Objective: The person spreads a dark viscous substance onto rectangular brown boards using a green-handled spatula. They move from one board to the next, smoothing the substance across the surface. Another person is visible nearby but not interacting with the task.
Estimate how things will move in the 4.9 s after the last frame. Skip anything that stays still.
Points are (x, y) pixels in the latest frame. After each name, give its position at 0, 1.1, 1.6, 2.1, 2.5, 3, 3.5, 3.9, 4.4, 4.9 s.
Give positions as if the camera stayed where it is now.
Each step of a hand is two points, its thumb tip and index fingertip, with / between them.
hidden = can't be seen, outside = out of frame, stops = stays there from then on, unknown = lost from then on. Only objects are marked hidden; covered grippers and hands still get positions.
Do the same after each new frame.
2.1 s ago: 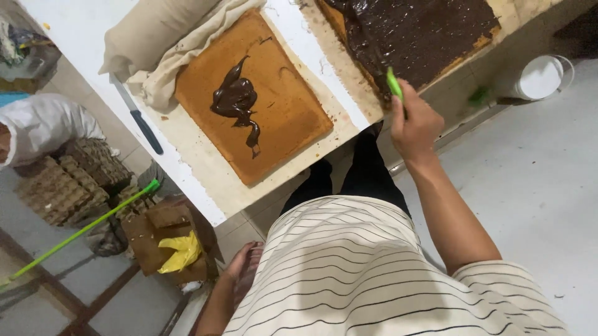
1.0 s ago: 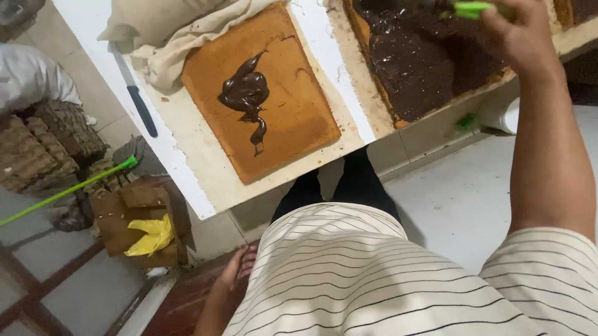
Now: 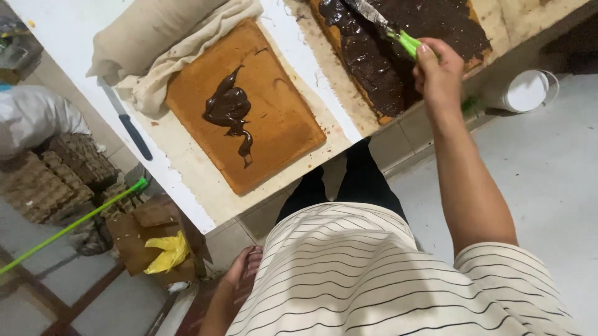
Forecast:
green-handled spatula: (392, 33) (388, 40) (414, 30) (389, 39) (385, 51) (428, 59) (464, 14) outside (507, 16) (521, 71)
left hand: (252, 246)/(264, 249) (247, 249)/(255, 253) (247, 248)/(254, 251) (248, 247)/(257, 250) (250, 251)/(258, 256) (249, 248)/(258, 250) (255, 247)/(263, 248) (268, 245)/(278, 247) (277, 235)/(284, 239) (272, 235)/(278, 238)
right hand: (426, 46)/(418, 42) (415, 57)/(407, 53) (436, 49)/(427, 45) (415, 56)/(405, 55) (422, 62)/(415, 61) (456, 69)/(453, 69) (494, 23)/(486, 18) (517, 0)/(508, 0) (538, 29)/(530, 36) (552, 88)/(547, 90)

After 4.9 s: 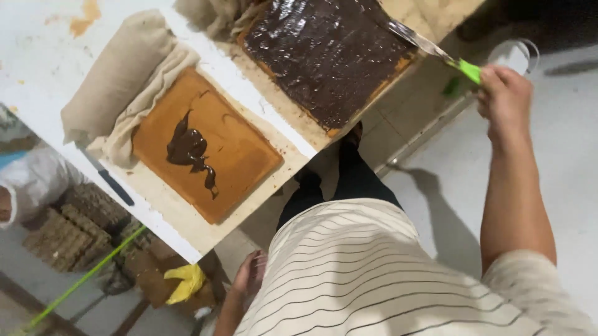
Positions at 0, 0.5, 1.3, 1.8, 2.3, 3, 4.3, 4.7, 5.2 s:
green-handled spatula: (450, 61) (444, 103) (434, 118) (464, 96) (429, 109) (423, 122) (246, 206) (231, 172) (239, 155)
left hand: (256, 249)/(264, 251) (240, 250)/(250, 252) (257, 263)/(266, 264) (259, 265)/(269, 267) (217, 269)/(225, 268) (193, 284)/(203, 280) (195, 275)/(202, 273) (163, 269)/(171, 267) (152, 272)/(163, 271)
right hand: (482, 72)/(478, 75) (473, 116)/(471, 122) (471, 124)/(469, 121) (491, 114)/(486, 114) (448, 131)/(443, 128) (435, 147)/(432, 143) (266, 208)/(265, 202) (249, 188)/(244, 180) (261, 161)/(252, 152)

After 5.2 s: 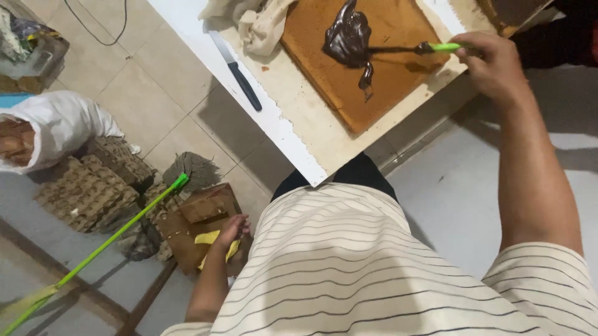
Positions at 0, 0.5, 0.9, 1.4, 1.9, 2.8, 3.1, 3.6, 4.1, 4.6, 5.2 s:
green-handled spatula: (424, 48) (448, 48) (460, 60) (413, 35) outside outside outside (426, 70) (384, 121) (408, 121) (424, 110)
left hand: (242, 216)/(249, 217) (244, 219)/(252, 220) (241, 220)/(249, 220) (241, 214)/(246, 214) (253, 242)/(258, 241) (285, 233)/(291, 233) (269, 221)/(275, 221) (252, 204)/(255, 204) (251, 196)/(254, 197) (243, 197)/(246, 197) (242, 203)/(242, 205)
right hand: (458, 50)/(451, 38) (483, 47)/(473, 37) (494, 60)/(488, 48) (450, 24)/(444, 15) outside outside (463, 6)/(457, 4) (447, 86)/(443, 80) (390, 136)/(396, 129) (412, 134)/(417, 132) (427, 129)/(431, 135)

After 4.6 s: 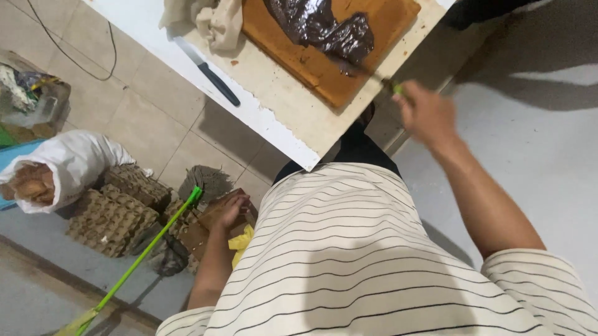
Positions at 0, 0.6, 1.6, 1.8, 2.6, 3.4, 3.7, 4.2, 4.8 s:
green-handled spatula: (390, 85) (404, 69) (390, 89) (383, 97) (390, 76) (406, 81) (397, 83) (378, 97) (389, 95)
left hand: (246, 196)/(250, 197) (248, 203)/(249, 205) (247, 202)/(252, 202) (248, 203)/(252, 203) (251, 204)/(256, 204) (250, 207)/(257, 207) (255, 204)/(258, 205) (260, 150)/(264, 142) (313, 130)/(308, 100)
right hand: (396, 97)/(401, 95) (410, 90)/(417, 95) (398, 106)/(404, 106) (394, 105)/(399, 104) (397, 89)/(402, 89) (412, 95)/(416, 94) (401, 100)/(405, 100) (390, 105)/(396, 110) (397, 107)/(402, 111)

